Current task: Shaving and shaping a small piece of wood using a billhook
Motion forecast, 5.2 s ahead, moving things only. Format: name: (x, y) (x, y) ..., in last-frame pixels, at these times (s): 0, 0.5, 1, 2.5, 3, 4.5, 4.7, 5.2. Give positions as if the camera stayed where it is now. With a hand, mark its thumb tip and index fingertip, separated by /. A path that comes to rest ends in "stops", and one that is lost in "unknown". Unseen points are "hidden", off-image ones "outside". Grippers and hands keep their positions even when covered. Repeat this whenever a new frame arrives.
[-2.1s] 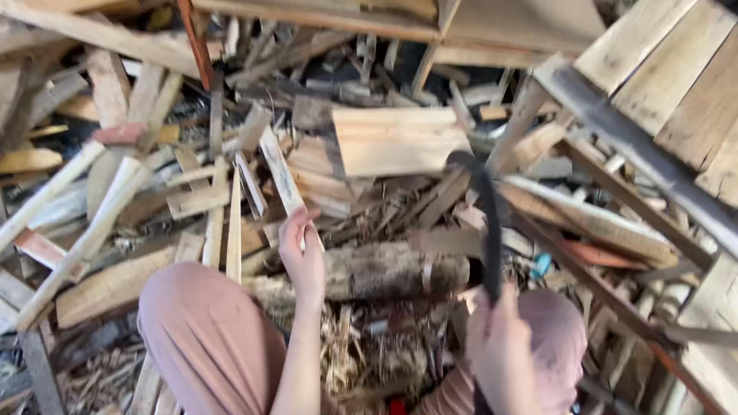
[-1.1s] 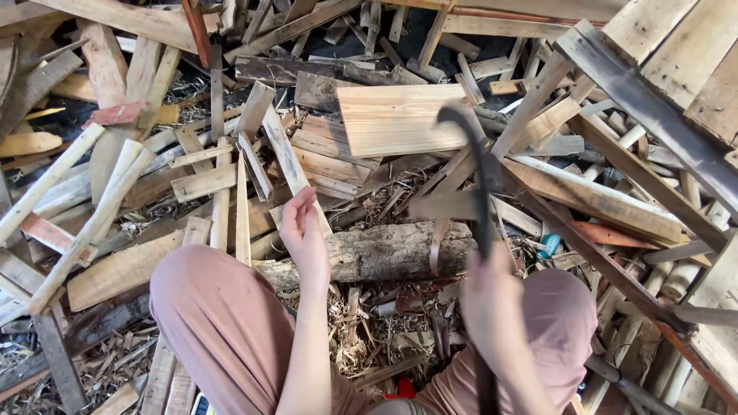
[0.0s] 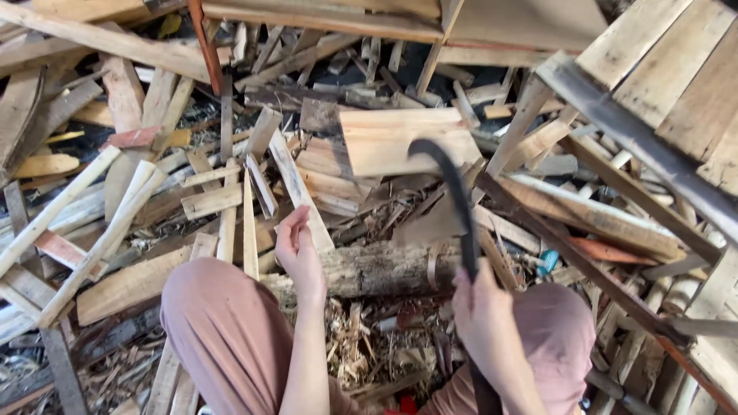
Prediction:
black curved billhook: (468, 242) (478, 232) (443, 237) (447, 241) (430, 247) (437, 250) (473, 251) (479, 249)
small flat wooden slat: (429, 226) (444, 216) (423, 224) (418, 234) (413, 233) (415, 240) (443, 230) (447, 229)
left hand: (307, 229)/(307, 209) (305, 230)/(303, 209) (299, 225)/(291, 204) (297, 226)/(292, 206) (315, 218)/(314, 205) (319, 218)/(325, 208) (317, 217)/(323, 210) (312, 215)/(315, 208)
right hand: (456, 280)/(458, 273) (466, 273)/(472, 259) (430, 257)/(441, 250) (440, 275)/(439, 275) (427, 276)/(431, 274) (432, 275)/(425, 288) (457, 287)/(453, 295) (464, 288)/(457, 290)

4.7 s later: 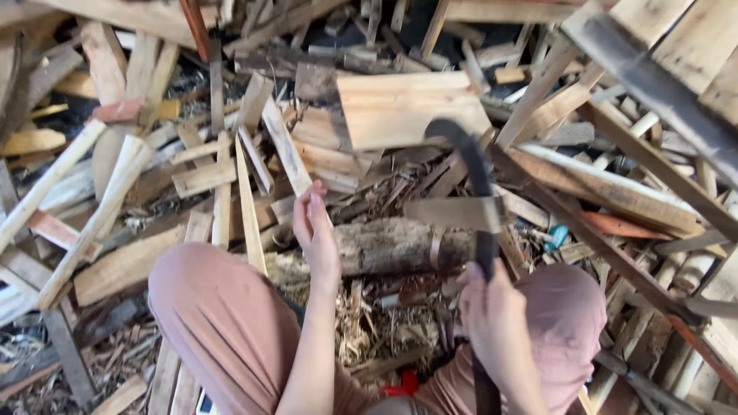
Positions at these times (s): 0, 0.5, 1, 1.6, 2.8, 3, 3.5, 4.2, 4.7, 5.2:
black curved billhook: (485, 236) (493, 235) (436, 241) (428, 240) (430, 250) (453, 248) (458, 260) (461, 269) stops
small flat wooden slat: (452, 212) (457, 212) (419, 225) (417, 213) (399, 235) (399, 235) (403, 214) (451, 237) (428, 232) (396, 233)
left hand: (316, 200)/(323, 191) (311, 198)/(315, 190) (303, 201)/(319, 187) (300, 198)/(312, 190) (334, 209)/(332, 208) (359, 229)/(365, 237) (400, 248)/(379, 235) (436, 262)/(440, 235) (399, 212)/(401, 191) (374, 207)/(376, 170)
right hand: (467, 274)/(462, 282) (476, 276)/(467, 278) (432, 281)/(443, 263) (429, 279)/(435, 274) (428, 283)/(427, 286) (448, 276)/(442, 283) (455, 287)/(451, 287) (464, 242)/(491, 199) (452, 216)/(442, 221) (403, 216)/(390, 225)

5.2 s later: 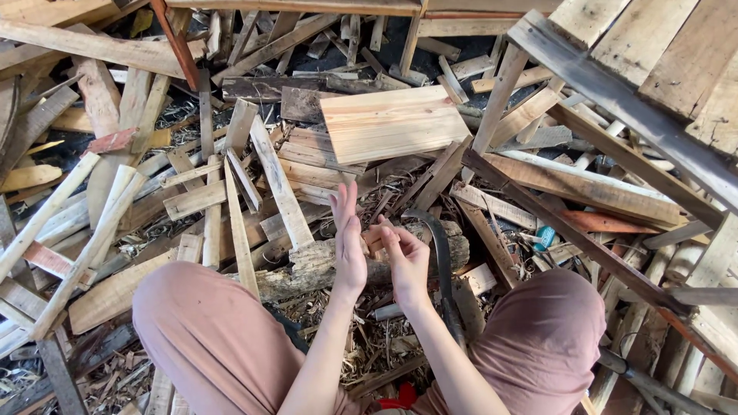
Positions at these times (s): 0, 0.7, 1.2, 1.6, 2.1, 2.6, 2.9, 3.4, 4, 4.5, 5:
black curved billhook: (444, 277) (444, 277) (444, 277) (432, 260) (451, 257) (407, 250) (391, 255) (393, 253) (392, 249) (390, 251) (405, 237)
small flat wooden slat: (372, 240) (375, 229) (372, 228) (367, 229) (377, 219) (373, 220) (370, 222) (376, 222) (373, 220) stops
left hand: (353, 217)/(354, 182) (371, 232)/(362, 198) (369, 222)/(361, 201) (361, 222)/(357, 202) (383, 218)/(368, 197) (376, 220)/(362, 204) (377, 222)/(360, 204) (381, 225)/(365, 206) (381, 224)/(363, 206) (378, 224)/(360, 204) (373, 221)/(356, 202)
right hand: (383, 225)/(371, 233) (396, 222)/(394, 224) (453, 228)/(469, 226) (424, 276)/(419, 269) (443, 305)/(442, 286) (411, 302)/(418, 291) (394, 300)/(395, 296) (394, 291)/(399, 288) (391, 288)/(397, 281) (399, 296)/(407, 278) (403, 279)/(413, 280)

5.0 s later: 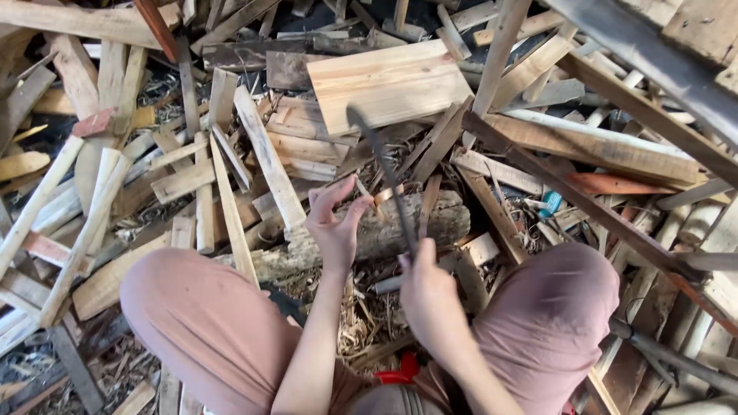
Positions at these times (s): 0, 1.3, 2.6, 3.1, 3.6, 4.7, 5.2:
black curved billhook: (404, 219) (385, 233) (394, 236) (402, 231) (392, 234) (409, 236) (395, 248)
left hand: (373, 202)/(354, 183) (363, 197)/(344, 179) (346, 204)/(332, 180) (359, 193)/(343, 183) (368, 203)/(350, 182) (368, 188)/(350, 167) (357, 191)/(341, 173)
right hand: (406, 261)/(416, 262) (396, 264)/(400, 241) (395, 275)/(394, 263) (402, 275)/(411, 269) (397, 273)/(401, 271) (409, 279)/(411, 275) (397, 283)/(403, 283)

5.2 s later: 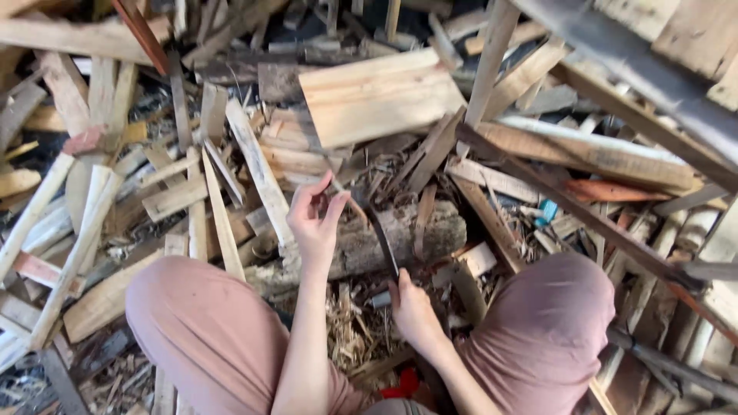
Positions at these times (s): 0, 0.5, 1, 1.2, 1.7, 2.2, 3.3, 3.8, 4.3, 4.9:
black curved billhook: (387, 254) (413, 247) (406, 242) (405, 253) (407, 256) (399, 286) (399, 286) (399, 286) (399, 286) (414, 268)
small flat wooden slat: (351, 203) (348, 208) (355, 206) (352, 211) (324, 248) (350, 276) (418, 244) (455, 264) (401, 223) (360, 212)
left hand: (348, 195)/(331, 177) (340, 195)/(322, 177) (351, 192)/(333, 174) (343, 193)/(326, 178) (220, 209)/(241, 182) (304, 190)/(340, 177) (409, 236)/(402, 206) (449, 288)/(465, 254) (403, 221)/(394, 192) (355, 197)/(339, 171)
right hand: (392, 287)/(399, 286) (414, 275)/(415, 274) (407, 276)/(409, 272) (401, 278)/(408, 278) (421, 258)/(422, 256) (401, 264)/(377, 268) (430, 260)/(420, 282) (458, 251)/(446, 253) (421, 255)/(408, 274) (413, 274)/(416, 267)

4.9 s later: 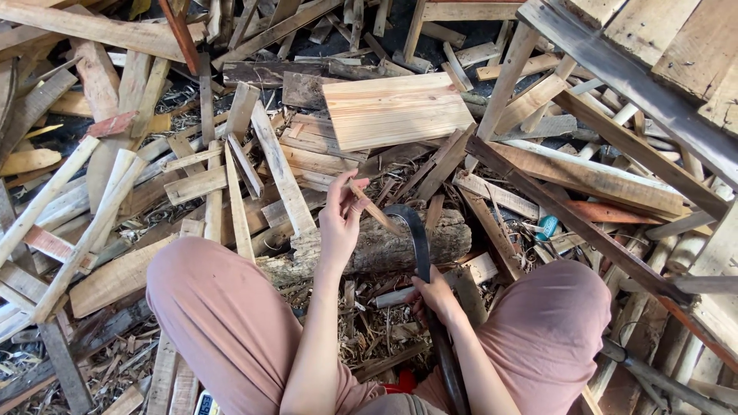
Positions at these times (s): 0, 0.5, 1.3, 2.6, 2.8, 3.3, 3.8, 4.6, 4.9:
black curved billhook: (422, 263) (422, 241) (435, 215) (402, 241) (412, 209) (418, 216) (432, 222) (424, 249) (425, 249)
small flat wooden slat: (374, 209) (374, 205) (379, 191) (364, 195) (369, 197) (373, 198) (392, 203) (386, 208) (377, 204)
left hand: (370, 194)/(357, 169) (368, 193)/(358, 169) (389, 179)/(372, 150) (358, 181)/(348, 156) (360, 181)/(352, 155) (361, 186)/(360, 170) (391, 193)/(395, 185) (376, 196)/(381, 188) (306, 189)/(299, 179)
right hand: (414, 278)/(417, 272) (407, 265)/(403, 265) (414, 251)/(412, 251) (401, 266)/(406, 265) (406, 245)/(413, 245) (410, 252)/(419, 252) (406, 252)/(405, 261) (410, 270)/(418, 265) (415, 266)/(423, 270)

